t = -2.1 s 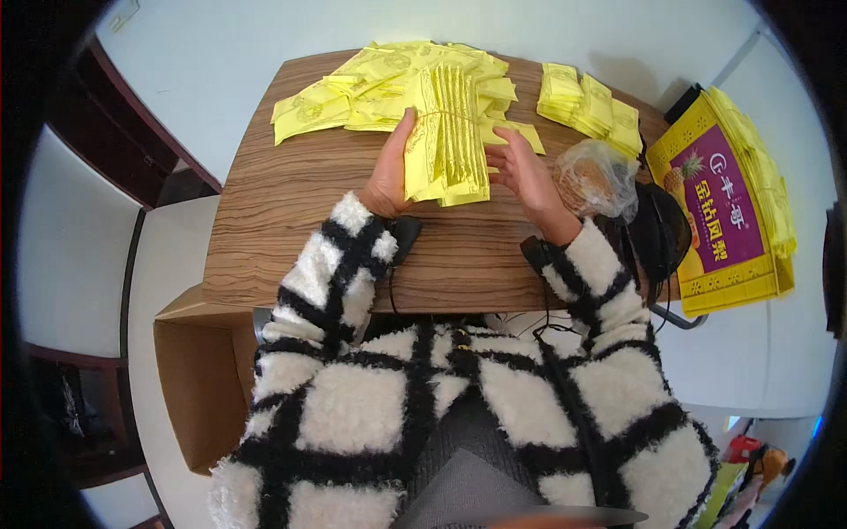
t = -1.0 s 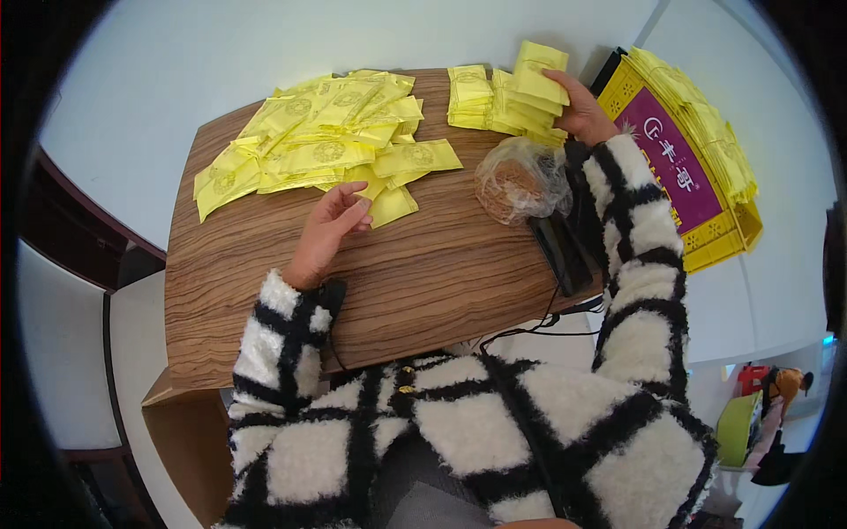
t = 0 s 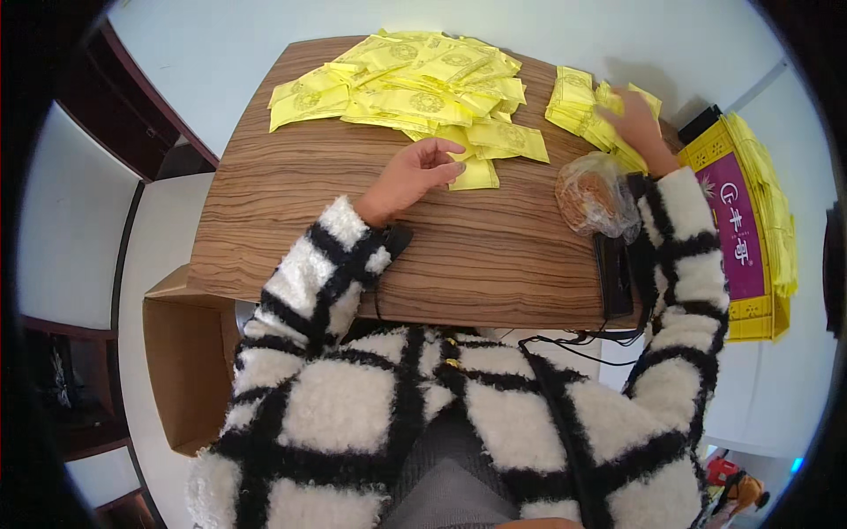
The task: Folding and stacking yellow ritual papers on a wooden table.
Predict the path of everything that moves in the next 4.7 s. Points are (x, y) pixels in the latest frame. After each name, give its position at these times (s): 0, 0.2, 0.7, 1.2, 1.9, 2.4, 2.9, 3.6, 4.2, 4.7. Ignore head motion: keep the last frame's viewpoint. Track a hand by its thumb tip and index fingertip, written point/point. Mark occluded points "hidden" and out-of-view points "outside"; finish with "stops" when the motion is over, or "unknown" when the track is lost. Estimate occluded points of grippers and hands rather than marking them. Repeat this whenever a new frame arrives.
yellow ritual paper: (507, 139) (507, 139) (477, 143) (496, 161) (429, 197) (438, 205) (436, 207) hidden hidden hidden
yellow ritual paper: hidden hidden hidden hidden hidden (480, 155) (488, 168) (420, 220) (427, 225) (427, 225)
left hand: (454, 168)/(461, 153) (448, 158)/(454, 146) (436, 134)/(438, 129) (435, 135)/(436, 130) (395, 124)/(392, 114) (418, 207)/(427, 176) (416, 180)/(422, 164) (415, 202)/(423, 166) (416, 230)/(441, 178) (420, 228)/(441, 178)
right hand: (595, 108)/(609, 92) (512, 144)/(512, 121) (502, 147)/(504, 144) (503, 147)/(502, 138) (473, 152)/(480, 138) (475, 146)/(496, 130) (516, 159)/(513, 148) (473, 187)/(471, 175) (461, 166)/(480, 131) (471, 173)/(485, 150)

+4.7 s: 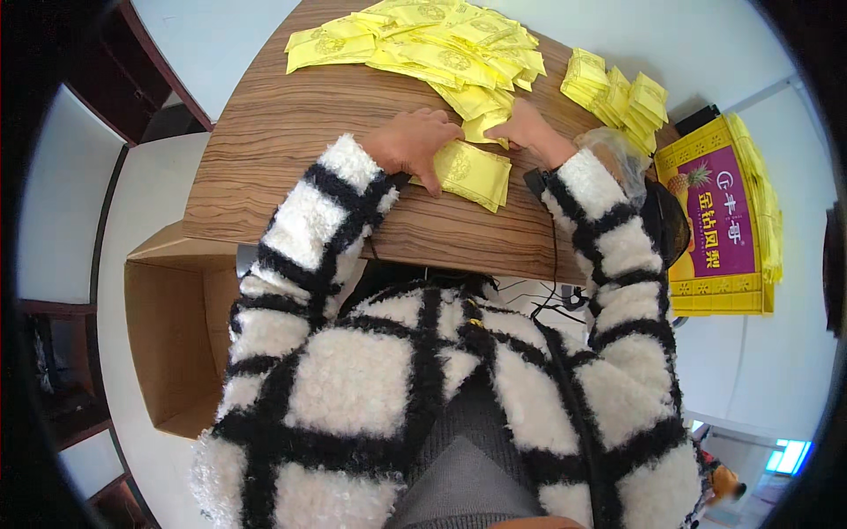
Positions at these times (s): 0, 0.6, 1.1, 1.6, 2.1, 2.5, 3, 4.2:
yellow ritual paper: (487, 126) (502, 117) (467, 107) (459, 130) (453, 162) (463, 150) (455, 100) (466, 163)
left hand: (434, 185)/(459, 135) (467, 126)/(456, 96) (445, 85)/(450, 64) (451, 103)/(458, 80) (428, 135)/(438, 108) (448, 137)/(457, 117) (453, 82)/(452, 67) (429, 183)/(457, 129)
right hand: (485, 136)/(498, 115) (515, 136)/(542, 87) (493, 111)/(516, 71) (499, 111)/(496, 101) (495, 164)/(494, 165) (506, 135)/(503, 134) (476, 121)/(468, 116) (475, 193)/(480, 123)

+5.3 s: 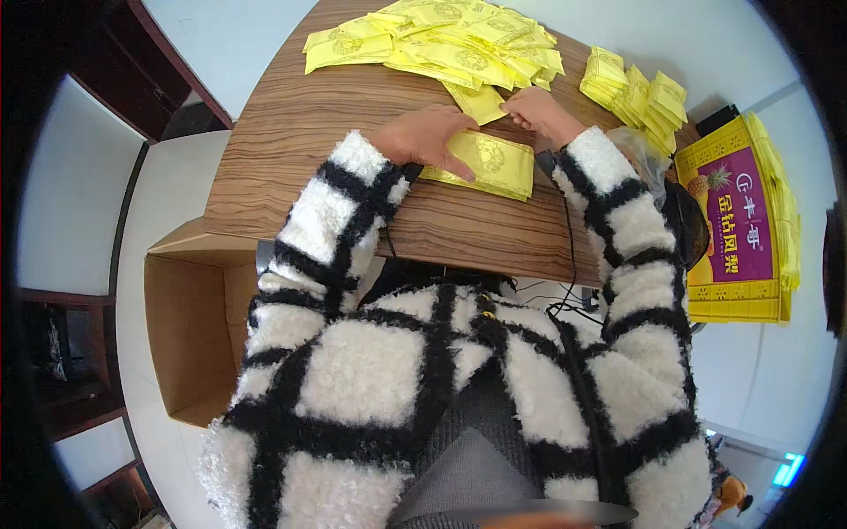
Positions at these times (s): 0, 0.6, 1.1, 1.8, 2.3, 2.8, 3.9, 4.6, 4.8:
yellow ritual paper: (476, 101) (549, 120) (502, 138) (481, 162) stops
yellow ritual paper: hidden hidden hidden hidden hidden (494, 52) (485, 80) (468, 105) (472, 128)
left hand: (469, 177)/(470, 129) (466, 109)/(458, 96) (460, 98)/(462, 90) (442, 104)/(437, 94) (419, 59)/(415, 62) (432, 59)/(435, 68) (437, 72)/(437, 55) (450, 96)/(456, 85) (460, 108)/(464, 100)
right hand: (498, 108)/(509, 115) (582, 102)/(587, 101) (552, 114)/(552, 118) (527, 128)/(536, 131) (503, 81)/(511, 72) (544, 71)/(544, 62) (533, 93)/(523, 86) (516, 102)/(510, 104) (525, 113)/(525, 126)

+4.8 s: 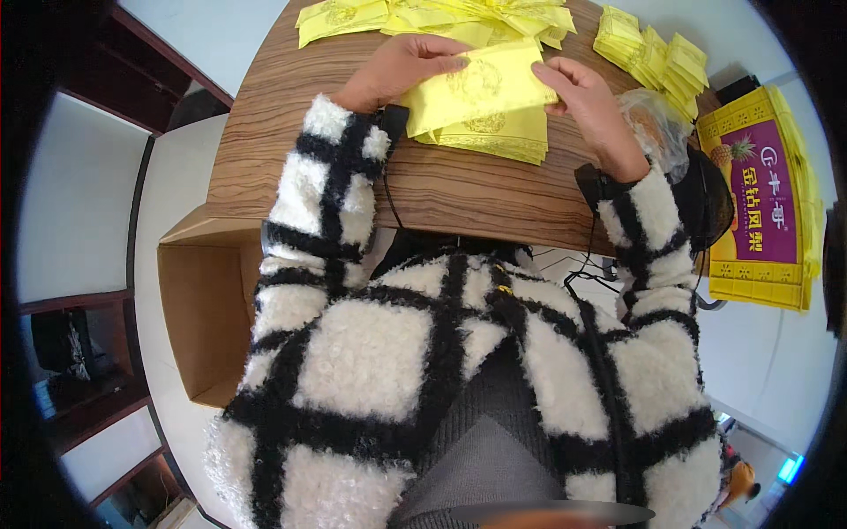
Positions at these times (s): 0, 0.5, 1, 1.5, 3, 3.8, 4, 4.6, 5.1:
yellow ritual paper: (478, 85) (493, 113) (488, 119) (475, 118) (474, 103) (484, 120) (486, 117) (488, 121) (473, 108)
left hand: (463, 64)/(468, 56) (473, 136)/(482, 75) (459, 142)/(493, 77) (449, 131)/(468, 73) (421, 120)/(447, 63) (456, 150)/(469, 82) (449, 150)/(466, 87) (471, 151)/(488, 89) (459, 141)/(476, 78)
right hand: (536, 67)/(537, 82) (535, 109)/(547, 126) (503, 141)/(508, 69) (501, 152)/(496, 84) (492, 147)/(502, 82) (506, 157)/(503, 82) (509, 155)/(503, 81) (499, 143)/(502, 74) (524, 90)/(520, 77)

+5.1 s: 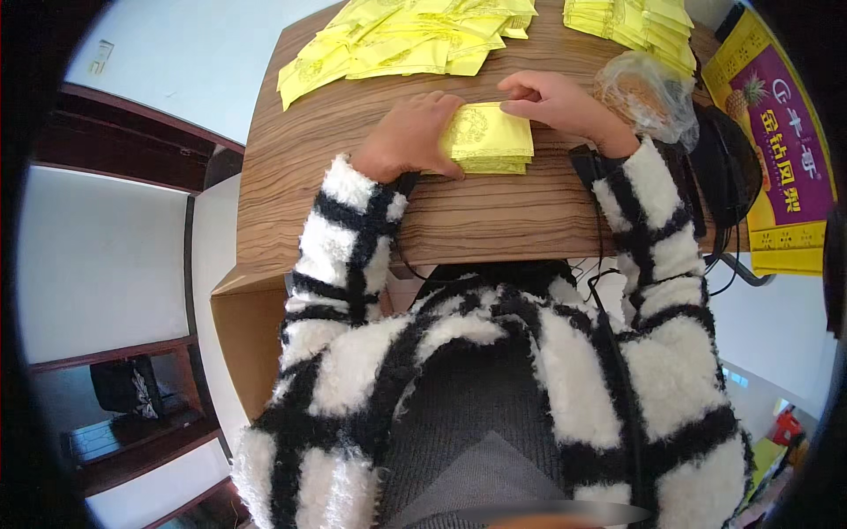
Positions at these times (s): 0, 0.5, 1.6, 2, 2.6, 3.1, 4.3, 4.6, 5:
yellow ritual paper: hidden hidden hidden hidden (386, 56) (385, 45) (466, 109) (466, 122) (464, 127)
left hand: (459, 169)/(461, 104) (459, 166)/(463, 96) (462, 165)/(465, 91) (440, 114)/(430, 68) (378, 97)/(373, 74) (353, 67)/(348, 48) (406, 99)/(412, 90) (411, 112)/(417, 105) (400, 107)/(402, 103)
right hand: (507, 104)/(503, 90) (506, 108)/(505, 93) (507, 96)/(503, 90) (511, 92)/(509, 98) (521, 94)/(518, 99) (521, 97)/(520, 98) (519, 91)/(528, 104) (513, 104)/(533, 113) (517, 96)/(541, 105)

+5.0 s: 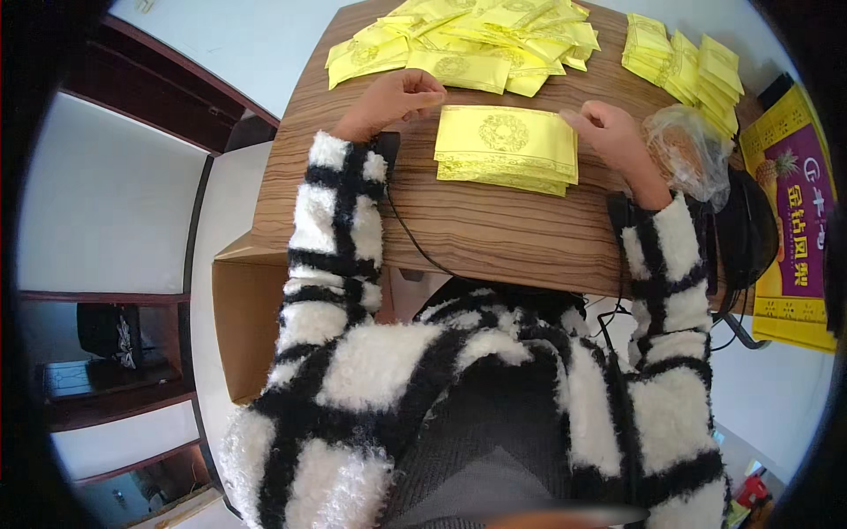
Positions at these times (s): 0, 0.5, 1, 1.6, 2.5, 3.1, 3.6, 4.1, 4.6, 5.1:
yellow ritual paper: (457, 70) (457, 70) (453, 86) (442, 67) (504, 125) (498, 130) stops
left hand: (442, 101)/(445, 98) (437, 86)/(430, 45) (435, 110)/(419, 67) (422, 81)/(408, 66) (472, 104)/(473, 90) (399, 82)/(388, 76) (381, 90)/(370, 79) (371, 93)/(369, 76) (358, 101)/(359, 94) (404, 102)/(398, 77)
right hand: (565, 115)/(586, 129) (573, 107)/(583, 120) (570, 109)/(577, 121) (572, 110)/(580, 121) (568, 112)/(574, 121) (577, 106)/(584, 121) (575, 106)/(579, 119) (569, 109)/(574, 118) (547, 104)/(553, 110) (565, 103)/(570, 118)

